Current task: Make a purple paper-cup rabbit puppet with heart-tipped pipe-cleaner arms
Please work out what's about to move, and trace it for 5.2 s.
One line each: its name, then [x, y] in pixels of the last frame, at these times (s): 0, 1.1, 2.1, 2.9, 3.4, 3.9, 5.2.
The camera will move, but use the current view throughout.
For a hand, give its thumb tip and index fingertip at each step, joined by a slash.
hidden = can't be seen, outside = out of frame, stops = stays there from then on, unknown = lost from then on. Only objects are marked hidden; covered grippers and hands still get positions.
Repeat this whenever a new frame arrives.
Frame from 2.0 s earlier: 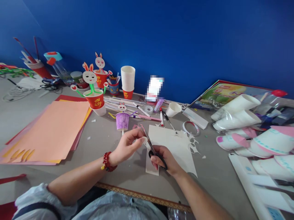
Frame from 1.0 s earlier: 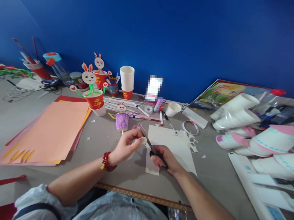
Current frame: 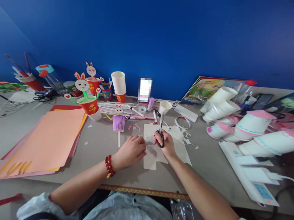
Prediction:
black-handled scissors: [160, 128] [160, 129] [160, 128] [159, 128] [160, 128] [160, 129] [150, 139]
left hand: [146, 151]/[144, 151] [144, 141]/[147, 141] [142, 139]/[143, 139] [145, 130]/[145, 130] [143, 139]/[143, 135] [141, 137]/[142, 136] [143, 133]/[139, 135]
right hand: [154, 132]/[157, 139] [154, 133]/[157, 141] [154, 132]/[157, 139] [153, 133]/[158, 139] [154, 133]/[157, 140] [153, 133]/[158, 140] [147, 145]/[149, 149]

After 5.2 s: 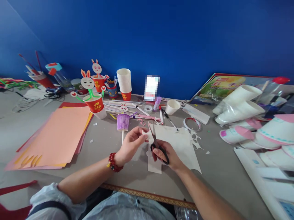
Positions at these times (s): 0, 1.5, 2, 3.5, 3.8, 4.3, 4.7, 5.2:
right hand: [152, 148]/[154, 152] [150, 151]/[156, 155] [150, 151]/[156, 156] [149, 150]/[160, 154] stops

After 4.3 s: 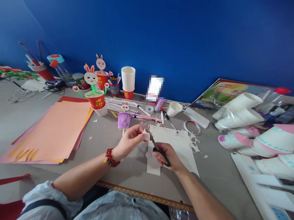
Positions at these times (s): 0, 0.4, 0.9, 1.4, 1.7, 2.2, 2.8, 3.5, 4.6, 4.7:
black-handled scissors: [155, 145] [155, 145] [155, 145] [155, 145] [154, 145] [159, 139] [163, 138] [154, 144] stops
small white paper piece: [147, 136] [146, 136] [146, 135] [146, 135] [145, 135] [147, 134] [153, 146] [148, 136] stops
left hand: [149, 133]/[143, 135] [148, 133]/[143, 135] [148, 132]/[143, 134] [146, 132]/[143, 135] [146, 131]/[143, 135] [148, 132]/[144, 135] [156, 148]/[154, 148] [150, 135]/[146, 137] stops
right hand: [151, 152]/[159, 156] [151, 152]/[161, 155] [151, 152]/[160, 156] [151, 152]/[162, 155] [150, 153]/[162, 155] [155, 149]/[156, 150] [155, 146]/[157, 148] [150, 152]/[153, 155] [150, 152]/[157, 156] [149, 151]/[157, 156]

